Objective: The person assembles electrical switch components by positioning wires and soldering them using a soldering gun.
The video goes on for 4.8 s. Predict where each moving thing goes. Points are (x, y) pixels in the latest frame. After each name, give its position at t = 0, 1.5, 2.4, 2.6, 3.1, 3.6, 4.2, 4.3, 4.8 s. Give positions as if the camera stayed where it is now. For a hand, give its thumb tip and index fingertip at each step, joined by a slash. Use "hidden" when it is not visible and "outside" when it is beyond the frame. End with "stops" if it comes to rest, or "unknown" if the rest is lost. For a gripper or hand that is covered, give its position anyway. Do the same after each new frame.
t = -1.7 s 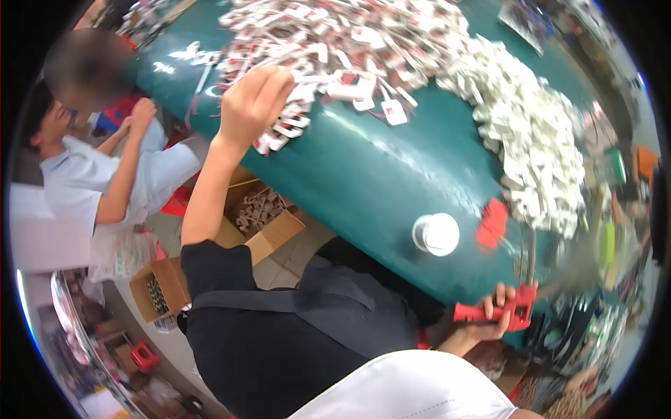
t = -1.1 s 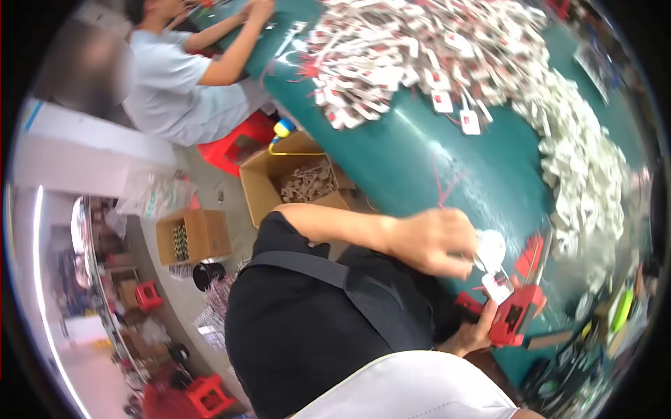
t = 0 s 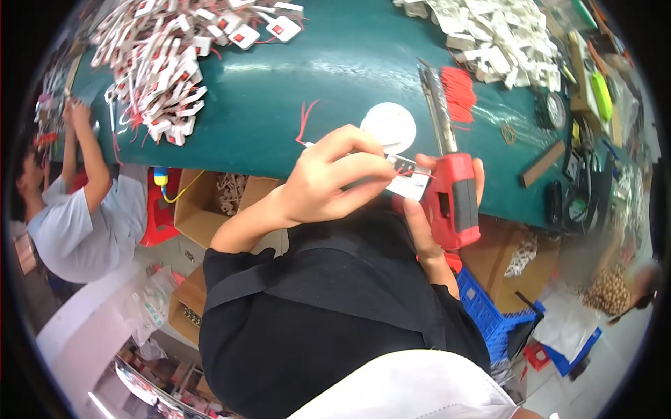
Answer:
red soldering gun: (453, 189) (443, 200) (484, 198) (469, 215) (461, 217) (465, 215) (484, 158) (473, 148) (481, 178)
white switch with stem and red wires: (405, 178) (395, 180) (371, 157) (371, 155) (370, 154) (369, 153) (367, 153) (365, 152) (354, 99)
left hand: (384, 182)/(391, 169) (381, 176)/(378, 171) (372, 124)/(363, 122) (374, 122)/(362, 120) (378, 122)/(362, 119) (380, 122)/(363, 117) (379, 123)/(363, 116) (378, 121)/(366, 114) (376, 147)/(387, 137)
right hand: (404, 204)/(476, 157) (395, 205)/(468, 167) (467, 217)/(493, 161) (453, 234)/(475, 181) (438, 231)/(466, 184) (440, 232)/(464, 184) (473, 180)/(470, 129) (466, 169)/(458, 123) (469, 199)/(486, 135)

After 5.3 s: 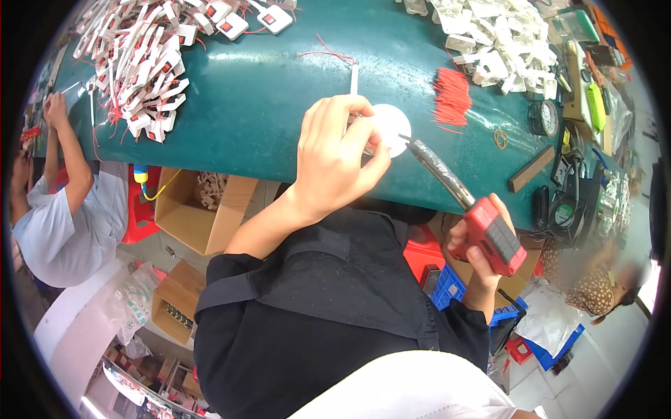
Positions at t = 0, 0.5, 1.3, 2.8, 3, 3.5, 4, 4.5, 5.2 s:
red soldering gun: (488, 227) (479, 226) (481, 227) (503, 192) (503, 190) (504, 192) (504, 193) (501, 191) (499, 188)
white switch with stem and red wires: (353, 89) (355, 83) (358, 86) (348, 125) (356, 112) (366, 60) stops
small white plastic housing: (388, 129) (388, 129) (388, 129) (388, 129) (365, 136) (381, 37) stops
small white plastic housing: hidden hidden hidden hidden hidden hidden outside (373, 119) (375, 125)
left hand: (375, 143)/(371, 141) (376, 142)/(367, 141) (377, 142)/(370, 141) (337, 87)/(366, 80) (353, 82)/(360, 78) (355, 33)/(363, 15) outside (384, 112)/(386, 99) (378, 115)/(369, 113)
right hand: (469, 249)/(485, 192) (460, 246)/(477, 193) (462, 251)/(478, 194) (504, 206)/(511, 162) (502, 205)/(512, 162) (503, 205)/(511, 163) (502, 206)/(513, 162) (501, 205)/(510, 161) (499, 204)/(507, 159)

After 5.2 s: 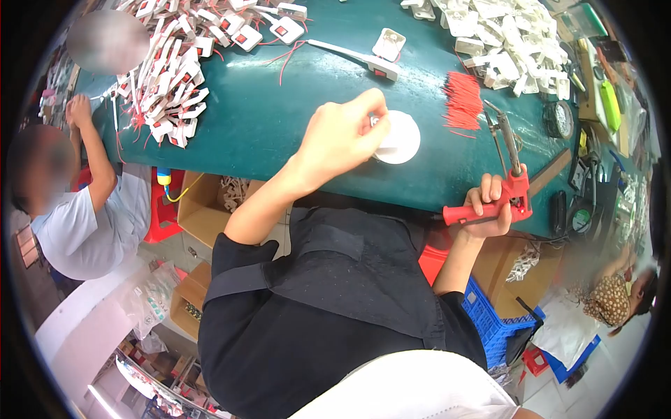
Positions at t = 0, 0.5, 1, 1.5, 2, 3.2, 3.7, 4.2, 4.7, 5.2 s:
red soldering gun: (511, 193) (513, 193) (515, 197) (514, 200) (481, 192) (447, 212) (455, 213) (452, 210) (485, 213) (495, 228)
white switch with stem and red wires: hidden hidden hidden (170, 80) (382, 159) (393, 194) (402, 196) (401, 219) (382, 174) (372, 165)
left hand: (385, 121)/(377, 120) (214, 93)/(212, 76) (151, 95)/(143, 79) (164, 91)/(164, 75) (350, 157)/(369, 141) (378, 181)/(385, 174) (393, 194)/(398, 185) (397, 204)/(397, 198) (377, 155)/(375, 147) (373, 140)/(364, 133)
right hand: (510, 208)/(519, 163) (509, 210)/(519, 165) (508, 213)/(522, 165) (507, 218)/(524, 168) (435, 208)/(502, 156) (402, 216)/(471, 175) (406, 216)/(479, 185) (421, 206)/(476, 180) (449, 212)/(513, 181) (472, 246)/(512, 190)

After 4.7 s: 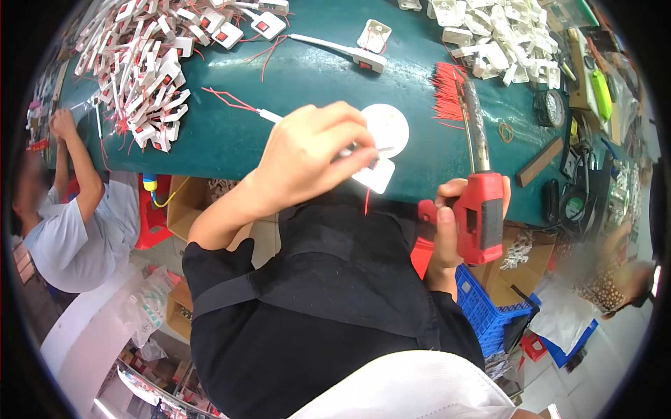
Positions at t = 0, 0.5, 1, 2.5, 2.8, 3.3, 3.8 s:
red soldering gun: (479, 207) (490, 222) (485, 214) (467, 217) (467, 217) (493, 212) (474, 135)
white switch with stem and red wires: (371, 171) (360, 162) (348, 180) (373, 162) (372, 163) (371, 163) (368, 157)
left hand: (366, 151)/(363, 143) (361, 136)/(351, 129) (354, 160)/(346, 156) (364, 128)/(350, 123) (365, 128)/(350, 123) (363, 129)/(350, 123) (363, 122)/(354, 116)
right hand: (442, 207)/(507, 173) (467, 241)/(506, 182) (461, 235)/(497, 176) (445, 234)/(463, 184) (445, 233)/(465, 184) (470, 232)/(494, 171) (470, 155)/(459, 107)

